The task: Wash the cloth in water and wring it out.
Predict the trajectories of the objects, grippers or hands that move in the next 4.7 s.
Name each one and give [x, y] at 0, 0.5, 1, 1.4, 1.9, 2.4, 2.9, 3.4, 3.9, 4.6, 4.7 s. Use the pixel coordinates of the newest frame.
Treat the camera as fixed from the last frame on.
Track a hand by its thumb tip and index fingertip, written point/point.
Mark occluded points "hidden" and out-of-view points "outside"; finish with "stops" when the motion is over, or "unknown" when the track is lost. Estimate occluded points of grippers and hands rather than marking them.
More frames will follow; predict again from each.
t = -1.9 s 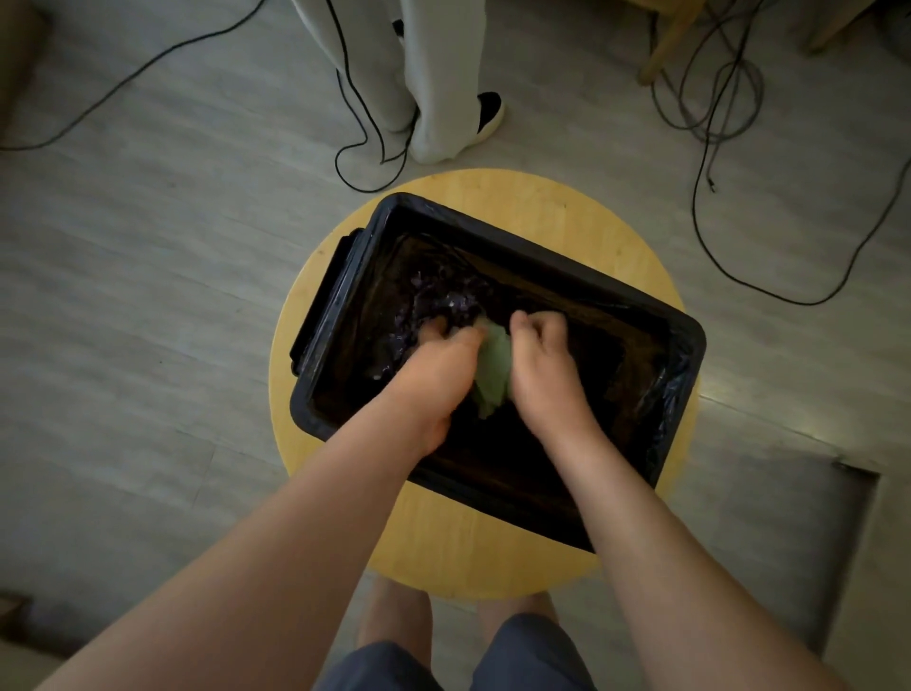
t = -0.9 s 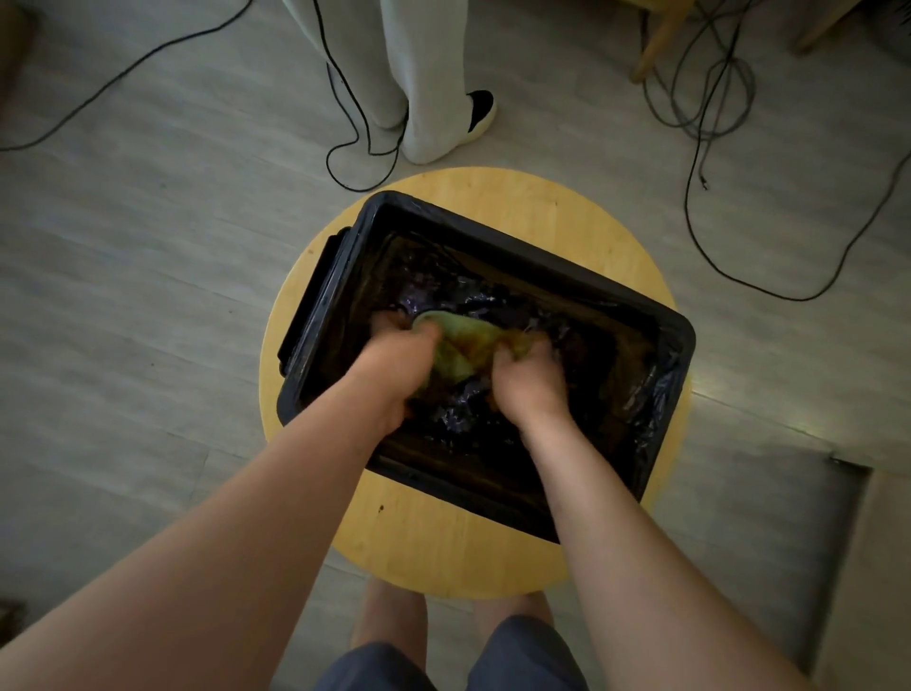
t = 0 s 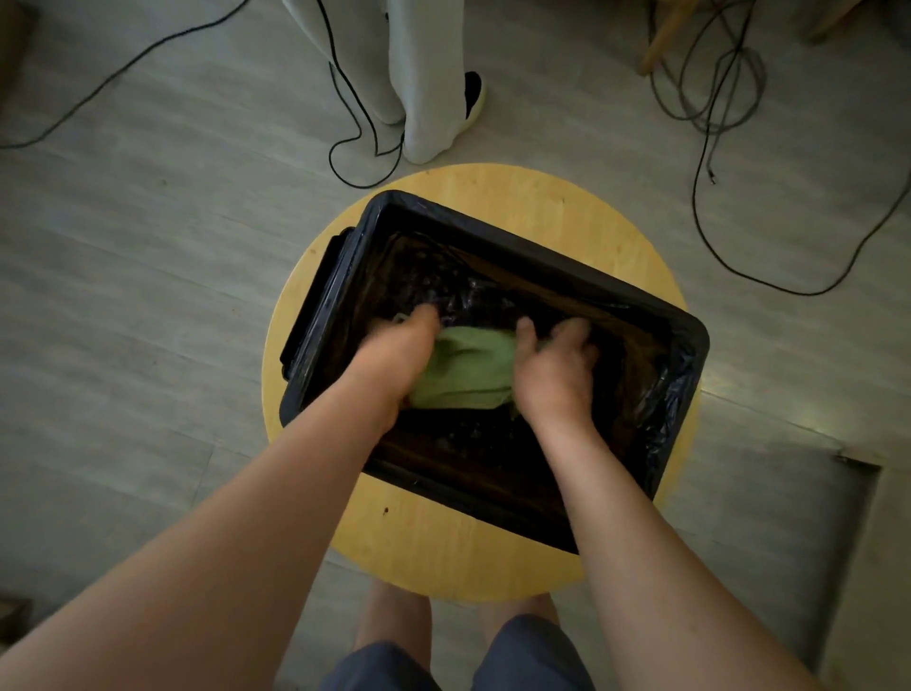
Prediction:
green cleaning cloth: [464, 368] [456, 376] [452, 370] [467, 368] [479, 366] [473, 380] [473, 354] [480, 359] [487, 367] [491, 395] [493, 395]
left hand: [436, 304]/[418, 327] [449, 332]/[471, 352] [464, 342]/[485, 353] [459, 328]/[466, 342] [470, 343]/[501, 335] [469, 331]/[475, 341] [471, 352]/[485, 354] [472, 327]/[488, 343] [463, 356]/[480, 345] [490, 330]/[514, 351] [495, 326]/[523, 348]
right hand: [529, 317]/[552, 333] [478, 331]/[465, 346] [468, 318]/[461, 353] [493, 337]/[483, 350] [526, 312]/[518, 320] [506, 353]/[518, 350] [465, 348]/[463, 385] [476, 352]/[467, 351] [545, 322]/[540, 336] [523, 337]/[514, 376] [513, 331]/[490, 353]

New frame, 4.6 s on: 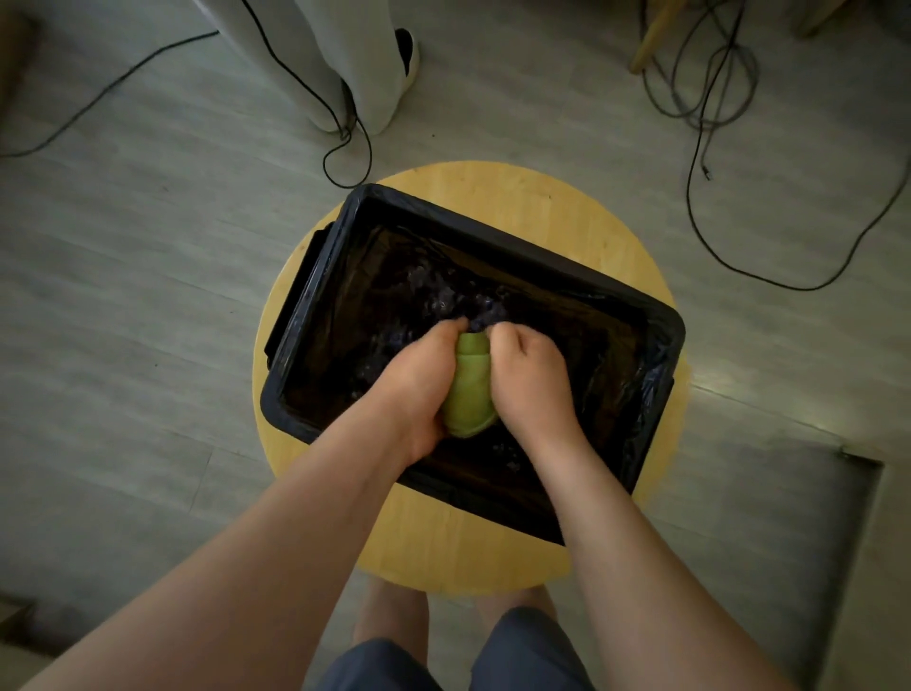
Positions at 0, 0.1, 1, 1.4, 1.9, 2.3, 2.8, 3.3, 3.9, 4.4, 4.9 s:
green cleaning cloth: [470, 385] [472, 385] [470, 379] [480, 393] [475, 402] [469, 387] [481, 388] [481, 394] [467, 419] [493, 389] [495, 381]
left hand: [468, 321]/[493, 342] [472, 316]/[501, 339] [500, 422]/[504, 400] [514, 458]/[507, 431] [470, 411]/[461, 374] [479, 434]/[465, 414] [475, 423]/[458, 405] [458, 381]/[464, 369] [505, 462]/[489, 449] [471, 388]/[461, 400] [470, 361]/[465, 360]
right hand: [500, 328]/[491, 365] [490, 322]/[467, 343] [495, 381]/[485, 341] [495, 405]/[471, 350] [494, 427]/[502, 422] [494, 411]/[467, 333] [495, 374]/[492, 368] [485, 414]/[497, 413] [480, 413]/[458, 321] [519, 388]/[519, 398] [506, 395]/[509, 404]

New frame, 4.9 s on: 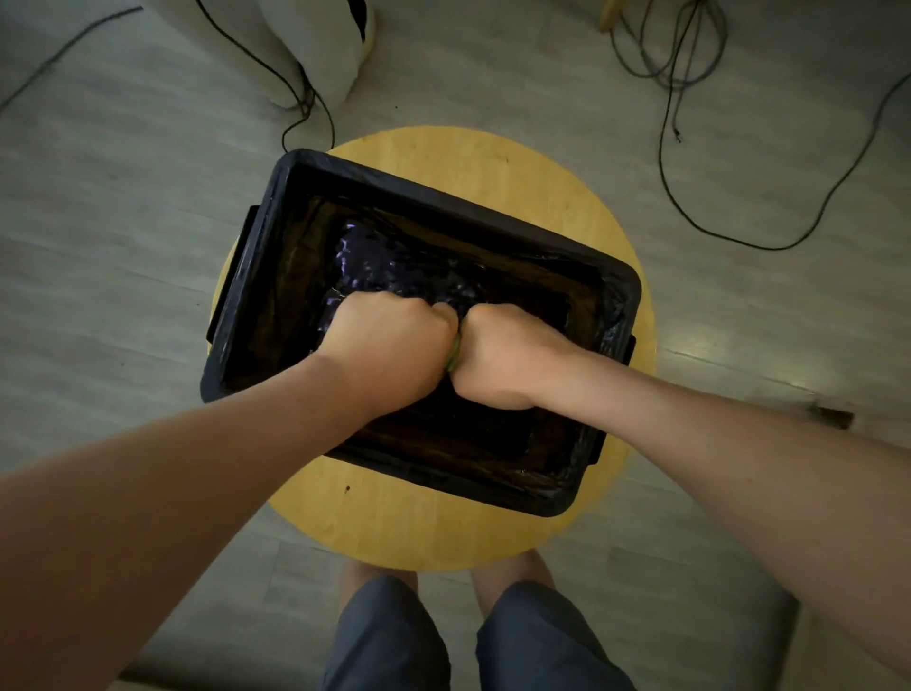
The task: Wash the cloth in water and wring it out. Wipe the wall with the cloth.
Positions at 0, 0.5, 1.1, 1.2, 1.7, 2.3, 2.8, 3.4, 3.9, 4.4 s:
green cleaning cloth: [454, 353] [477, 343] [435, 355] [425, 349] [531, 377] outside outside outside outside outside
left hand: [427, 334]/[423, 334] [476, 368]/[462, 350] [436, 314]/[422, 305] [423, 327]/[425, 311] [553, 410]/[533, 363] outside outside outside outside outside
right hand: [466, 366]/[469, 375] [503, 364]/[510, 348] [407, 404]/[421, 386] [405, 389]/[423, 397] [573, 373]/[551, 358] outside outside outside outside outside

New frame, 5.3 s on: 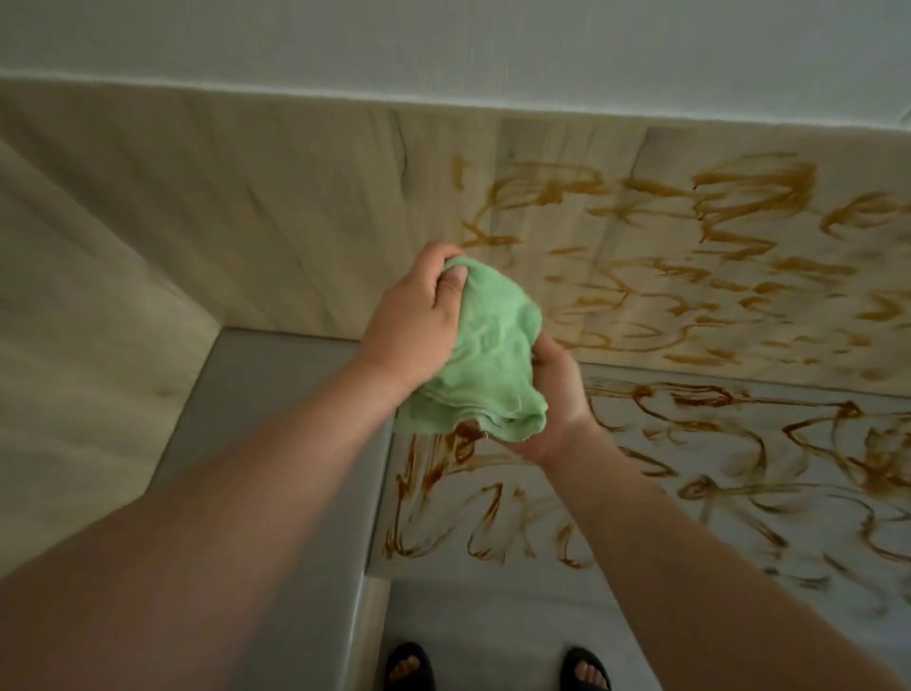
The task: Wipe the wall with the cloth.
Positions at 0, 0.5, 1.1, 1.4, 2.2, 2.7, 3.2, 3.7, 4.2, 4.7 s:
green cleaning cloth: [481, 353] [497, 191] [469, 153] [504, 210] [482, 281] [507, 225] [465, 227] [465, 264] [451, 332] [506, 262]
left hand: [460, 264]/[467, 262] [373, 228]/[388, 198] [397, 277]/[385, 210] [403, 266]/[397, 183] [424, 303]/[399, 249] [423, 278]/[414, 214] [385, 276]/[361, 229] [398, 315]/[381, 265] [418, 328]/[394, 282] [429, 320]/[418, 269]
right hand: [520, 319]/[459, 321] [534, 182]/[487, 174] [494, 178]/[488, 154] [467, 241]/[480, 211] [467, 300]/[459, 286] [474, 239]/[488, 214] [441, 251]/[428, 222] [458, 292]/[440, 266] [473, 352]/[436, 346] [499, 288]/[484, 263]

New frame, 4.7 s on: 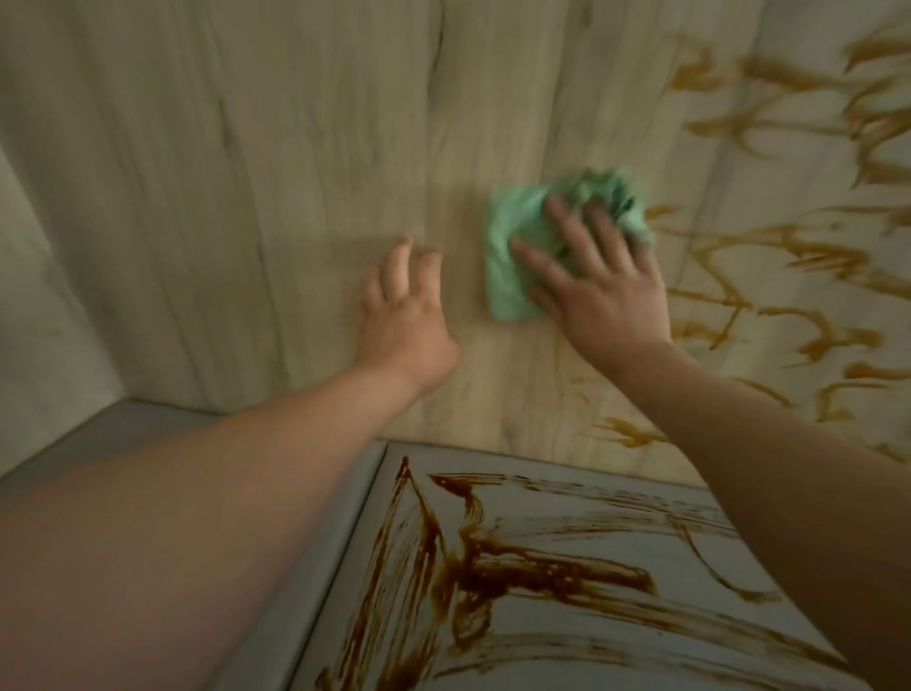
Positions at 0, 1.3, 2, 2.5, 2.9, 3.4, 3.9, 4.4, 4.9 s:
green cleaning cloth: [558, 239] [852, 99] [651, 358] [570, 408] [707, 370] [837, 153] [855, 223] [705, 386] [630, 437]
left hand: [435, 335]/[429, 255] [564, 272]/[611, 158] [530, 337]/[595, 223] [530, 368]/[597, 272] [525, 368]/[599, 272] [676, 163]/[691, 50] [752, 107]/outside [745, 110]/outside [743, 113]/outside
right hand: [545, 290]/[526, 238] [749, 129]/[795, 65] [623, 410]/[602, 357] [584, 456]/[540, 417] [699, 411]/[674, 362] [762, 217]/[788, 133] [782, 264]/[798, 217] [639, 426]/[662, 390] [632, 400]/[614, 404]

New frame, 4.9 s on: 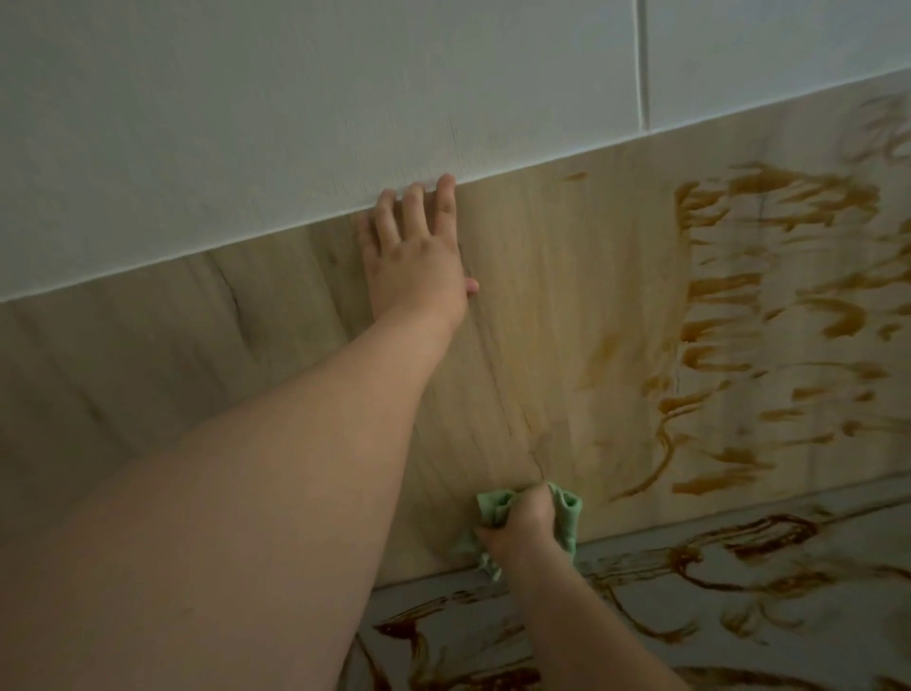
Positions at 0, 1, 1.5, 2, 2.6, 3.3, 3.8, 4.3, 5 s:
green cleaning cloth: [528, 523] [757, 271] [694, 225] [655, 427] [795, 323] [730, 355] [733, 273] outside hidden
left hand: [473, 276]/[439, 174] [511, 250]/[490, 138] [580, 227]/[598, 132] [591, 247]/[596, 134] [590, 255]/[597, 141] [584, 246]/[591, 141] [581, 233]/[597, 129] outside outside
right hand: [517, 489]/[509, 494] [692, 246]/[742, 236] [638, 256]/[642, 211] [618, 439]/[625, 417] [746, 310]/[786, 298] [711, 334]/[739, 358] [768, 235]/[732, 239] outside unknown

